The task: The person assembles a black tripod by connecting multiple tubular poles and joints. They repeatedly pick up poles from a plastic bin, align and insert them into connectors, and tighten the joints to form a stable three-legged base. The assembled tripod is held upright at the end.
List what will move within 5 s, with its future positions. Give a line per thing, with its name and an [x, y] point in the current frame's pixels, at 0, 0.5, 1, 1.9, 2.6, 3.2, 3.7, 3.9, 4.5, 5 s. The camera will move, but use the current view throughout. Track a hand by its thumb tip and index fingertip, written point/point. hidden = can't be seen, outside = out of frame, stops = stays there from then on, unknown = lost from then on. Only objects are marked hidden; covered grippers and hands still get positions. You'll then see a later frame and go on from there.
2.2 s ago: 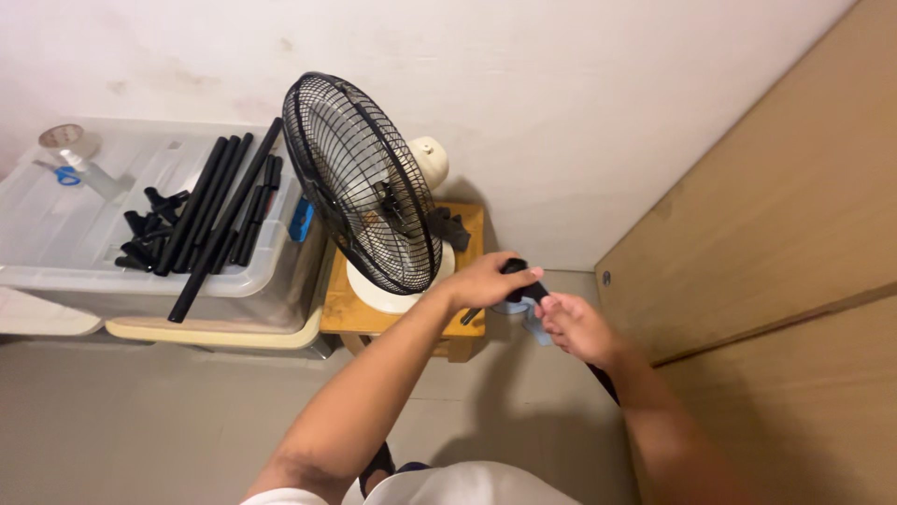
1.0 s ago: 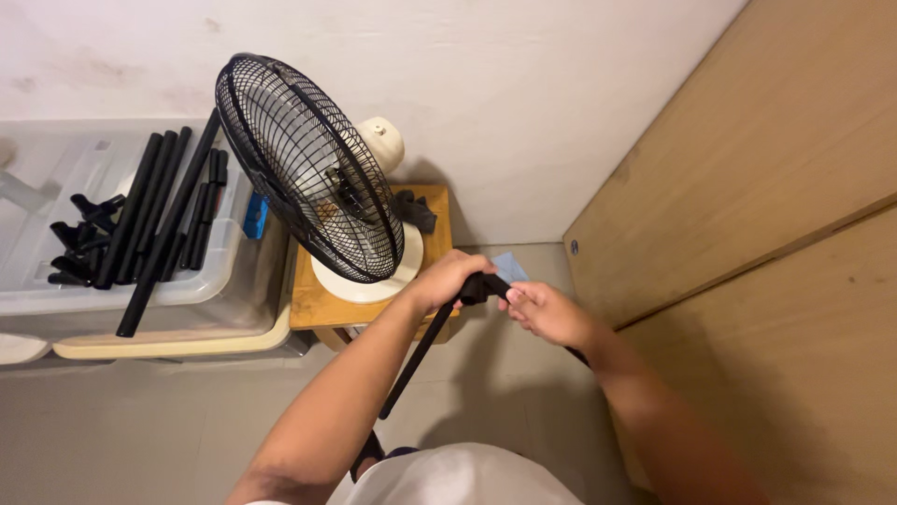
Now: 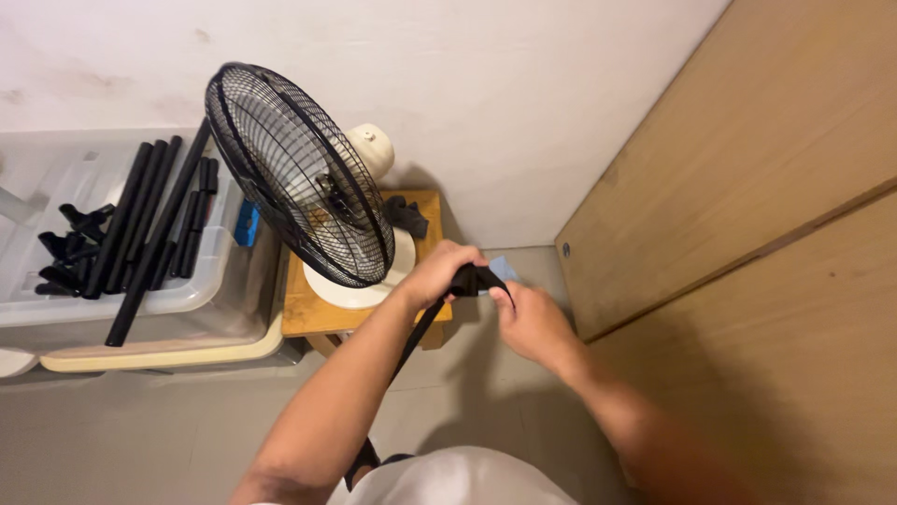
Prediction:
black plastic multi-way connector: [471, 279] [476, 281] [480, 280] [470, 281] [466, 267] [442, 307] [298, 367] [213, 362] [132, 334] [120, 335]
shorter black tube: [530, 314] [534, 316] [582, 355] [527, 323] [525, 306] [516, 324] [349, 335] [228, 274] [129, 187] [122, 216]
longer black tube: [415, 339] [418, 335] [417, 347] [416, 330] [416, 366] [396, 371] [269, 451] [194, 451] [168, 405] [144, 402]
left hand: [480, 255]/[480, 278] [485, 257]/[481, 281] [486, 255]/[481, 282] [476, 257]/[475, 280] [471, 247]/[472, 269] [447, 280]/[454, 295] [293, 339]/[309, 352] [204, 332]/[224, 350] [108, 316]/[140, 316] [102, 314]/[127, 318]
right hand: [496, 292]/[506, 304] [492, 292]/[510, 312] [492, 294]/[508, 304] [490, 297]/[492, 297] [506, 297]/[521, 314] [528, 274]/[519, 272] [358, 297]/[357, 286] [281, 290]/[280, 273] [176, 242]/[177, 232] [157, 266]/[160, 250]

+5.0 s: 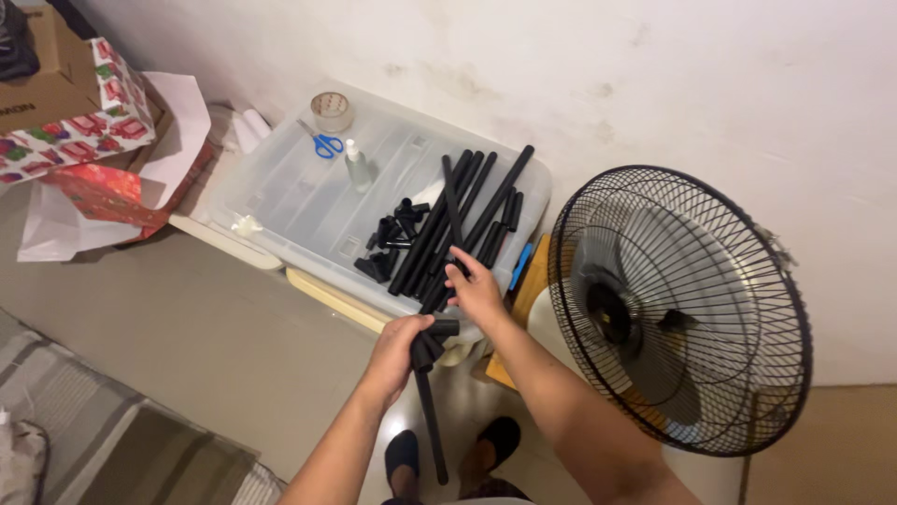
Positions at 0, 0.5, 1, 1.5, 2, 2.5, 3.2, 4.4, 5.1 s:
black plastic multi-way connector: [430, 342] [416, 332] [438, 301] [522, 380] [665, 457] outside [734, 488] outside outside
longer black tube: [430, 421] [404, 408] [460, 349] [656, 476] outside outside outside outside outside
left hand: [426, 317]/[438, 327] [412, 307]/[424, 320] [433, 271]/[450, 288] [537, 389]/[533, 376] [684, 477]/[671, 473] outside outside/[734, 495] outside outside
right hand: [449, 266]/[451, 247] [438, 265]/[446, 243] [468, 341]/[470, 322] [562, 416]/[568, 399] outside outside outside outside outside

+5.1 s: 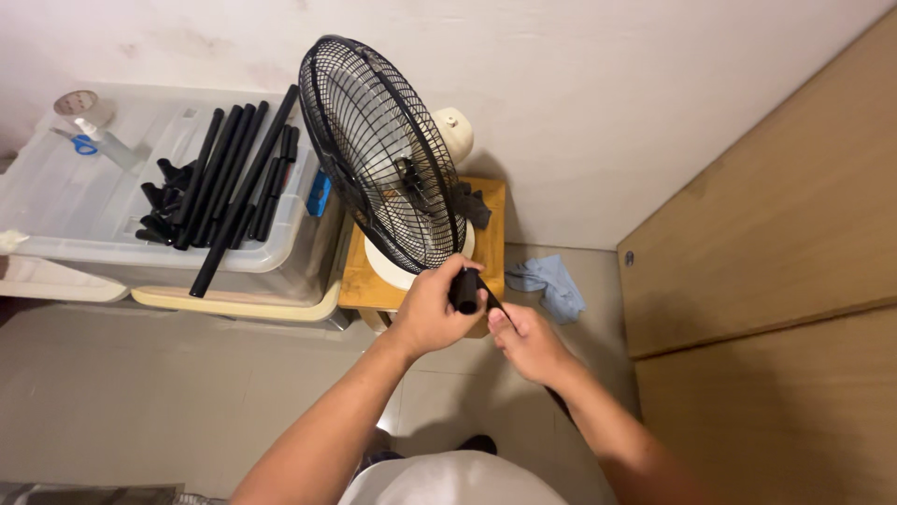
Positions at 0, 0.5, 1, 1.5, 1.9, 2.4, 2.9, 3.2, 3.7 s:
black plastic multi-way connector: [465, 289] [467, 280] [465, 272] [464, 280] [473, 274] [482, 273] [479, 268] stops
longer black tube: [547, 384] [522, 339] [522, 341] [550, 388] [536, 342] [568, 397] [558, 375] [566, 384] [563, 387]
left hand: [484, 297]/[477, 275] [493, 290]/[471, 270] [491, 273]/[462, 284] [487, 286]/[472, 283] [495, 273]/[484, 263] [501, 276]/[491, 268] [502, 270]/[492, 260] [507, 265]/[495, 257] [500, 266]/[484, 262]
right hand: [492, 310]/[496, 332] [490, 306]/[486, 308] [490, 306]/[498, 311] [490, 304]/[493, 328] [500, 302]/[506, 313] [513, 297]/[518, 329] [504, 296]/[508, 317] [515, 290]/[517, 318] [513, 287]/[520, 324]

